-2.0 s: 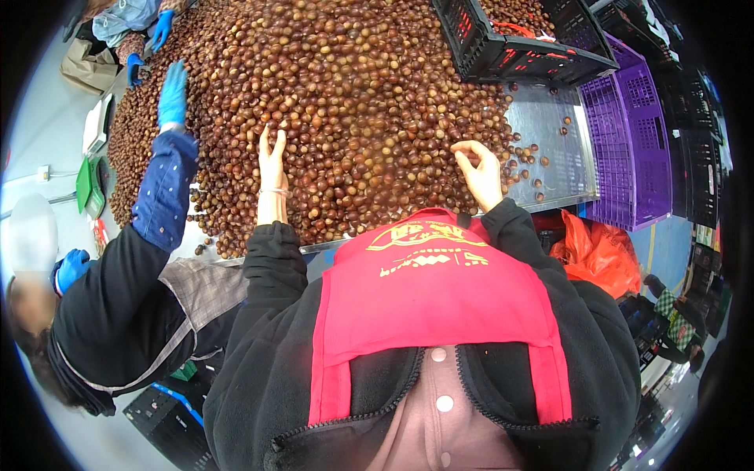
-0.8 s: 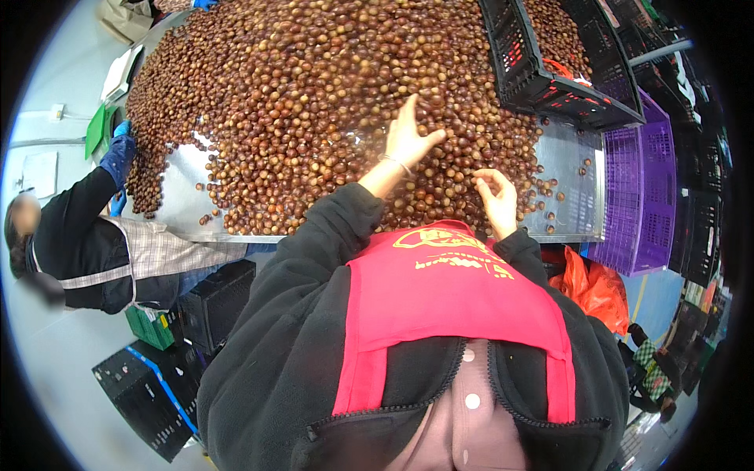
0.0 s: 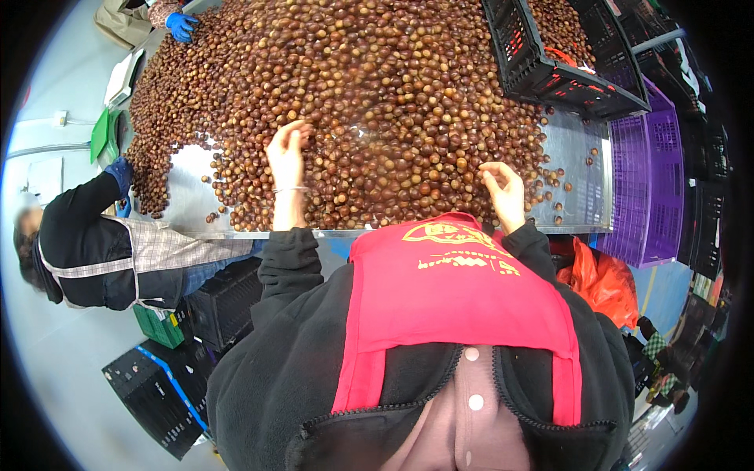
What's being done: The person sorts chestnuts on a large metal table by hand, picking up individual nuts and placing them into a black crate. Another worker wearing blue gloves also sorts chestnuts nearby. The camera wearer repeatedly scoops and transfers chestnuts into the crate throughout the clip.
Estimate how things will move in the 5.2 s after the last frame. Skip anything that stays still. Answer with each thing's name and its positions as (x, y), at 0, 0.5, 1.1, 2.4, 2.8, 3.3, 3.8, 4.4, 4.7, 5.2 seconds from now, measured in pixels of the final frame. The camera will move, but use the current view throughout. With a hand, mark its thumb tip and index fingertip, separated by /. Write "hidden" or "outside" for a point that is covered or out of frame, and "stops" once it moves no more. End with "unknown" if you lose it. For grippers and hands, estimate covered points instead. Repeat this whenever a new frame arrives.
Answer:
brown chestnut: hidden hidden hidden hidden (441, 98) (441, 94) (484, 60) (480, 63) (570, 29) hidden
left hand: (296, 128)/(302, 120) (291, 99)/(290, 88) (377, 101)/(360, 83) (411, 161)/(412, 151) (408, 158)/(409, 146) (407, 158)/(408, 145) (407, 160)/(408, 148) (408, 150)/(409, 138) (406, 142)/(408, 133) (420, 8)/(425, 6)
right hand: (485, 174)/(481, 167) (485, 176)/(482, 169) (481, 175)/(477, 170) (457, 111)/(451, 95) (450, 96)/(442, 85) (457, 92)/(436, 92) (495, 57)/(483, 47) (475, 67)/(478, 57) (554, 22)/(566, 16) (547, 29)/(552, 33)

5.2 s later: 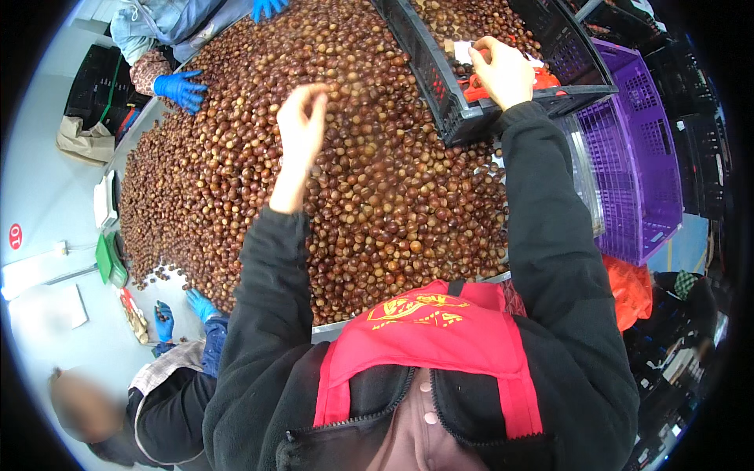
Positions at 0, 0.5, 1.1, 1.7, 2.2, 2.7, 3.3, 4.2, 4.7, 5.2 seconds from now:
left hand: (322, 94)/(326, 88) (349, 86)/(351, 70) (346, 79)/(335, 53) (359, 26)/(362, 15) (380, 107)/(378, 89) (414, 177)/(421, 151) (306, 93)/(298, 79) (389, 107)/(383, 90) (386, 145)/(390, 131) (348, 80)/(349, 71)

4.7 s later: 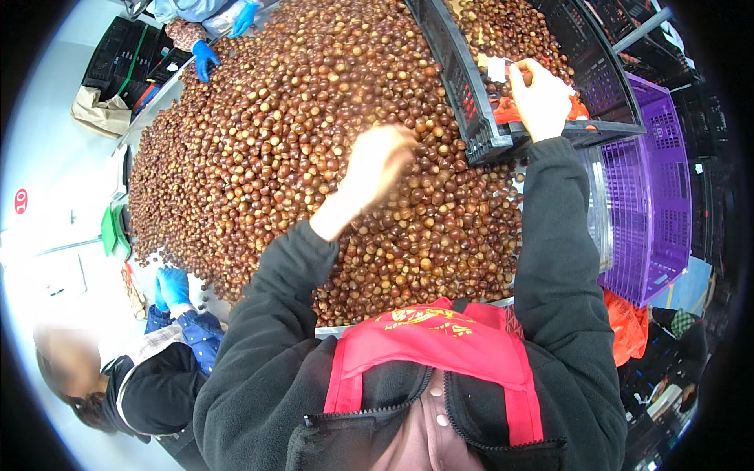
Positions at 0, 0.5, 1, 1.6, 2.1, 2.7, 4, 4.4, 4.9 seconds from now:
left hand: (408, 157)/(414, 144) (376, 84)/(378, 74) (349, 114)/(349, 105) (393, 100)/(391, 87) (376, 129)/(366, 102) (489, 141)/(485, 104) (352, 150)/(341, 132) (382, 215)/(369, 181) (245, 135)/(236, 127)
right hand: (507, 65)/(517, 71) (509, 66)/(517, 71) (512, 69)/(520, 70) (512, 66)/(519, 69) (530, 65)/(534, 70) (556, 60)/(558, 63) (527, 70)/(538, 74) stops

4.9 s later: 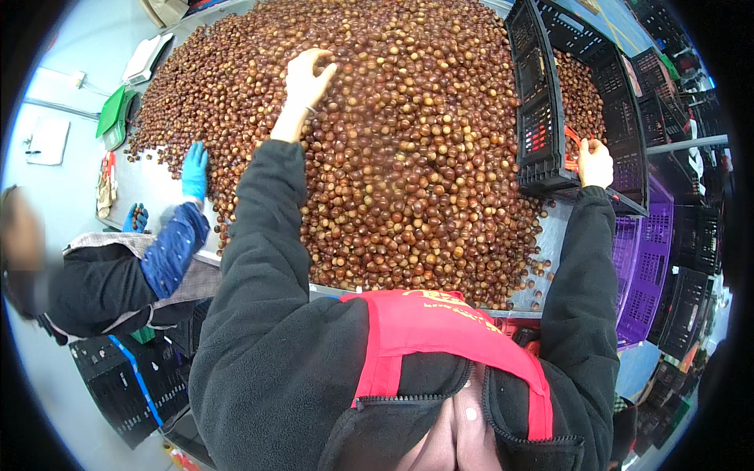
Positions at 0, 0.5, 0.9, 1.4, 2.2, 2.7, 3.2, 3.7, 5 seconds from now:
left hand: (337, 67)/(332, 56) (351, 133)/(355, 116) (357, 194)/(359, 169) (312, 178)/(314, 167) (293, 105)/(276, 93) (386, 102)/(368, 78) (195, 226)/(177, 206) unknown

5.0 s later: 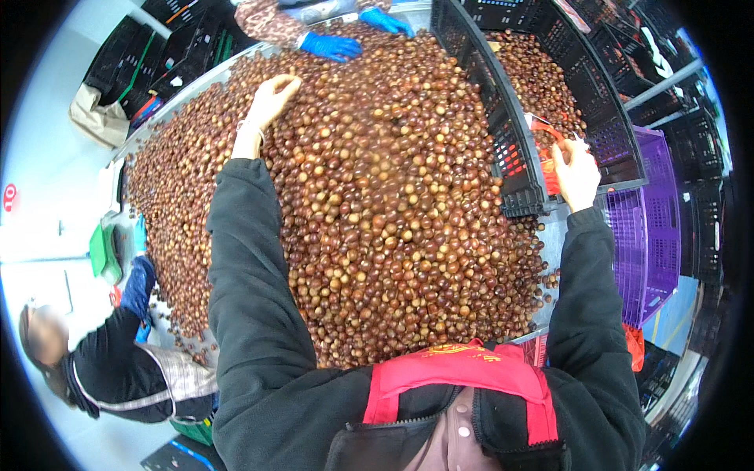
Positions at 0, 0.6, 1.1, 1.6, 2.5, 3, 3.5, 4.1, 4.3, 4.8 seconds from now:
left hand: (297, 84)/(297, 82) (323, 101)/(320, 88) (349, 105)/(357, 94) (445, 58)/(445, 50) (435, 186)/(448, 160) (381, 124)/(391, 111) (354, 114)/(353, 92) (418, 192)/(419, 157) (435, 218)/(439, 184) (327, 134)/(319, 104)
right hand: (554, 147)/(560, 152) (553, 148)/(558, 152) (549, 143)/(553, 147) (549, 142)/(552, 144) stops

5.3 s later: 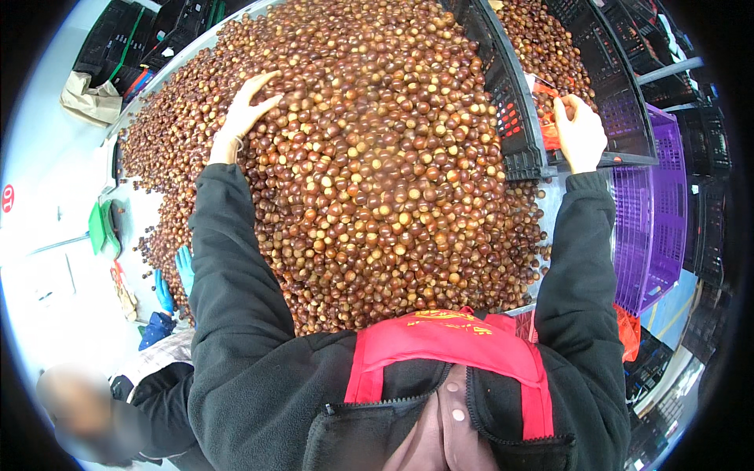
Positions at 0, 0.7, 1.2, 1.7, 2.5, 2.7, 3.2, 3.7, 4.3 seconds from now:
left hand: (278, 99)/(274, 76) (364, 200)/(358, 160) (394, 126)/(395, 112) (413, 149)/(408, 127) (411, 290)/(412, 273) (409, 291)/(410, 278) (408, 295)/(416, 285) (410, 295)/(425, 285) (411, 296)/(425, 287)
right hand: (556, 101)/(562, 102) (554, 101)/(559, 104) (552, 99)/(557, 103) (550, 92)/(556, 96) (421, 295)/(411, 273) (419, 299)/(407, 278) (420, 298)/(406, 286) (425, 299)/(413, 291) (427, 296)/(417, 290)

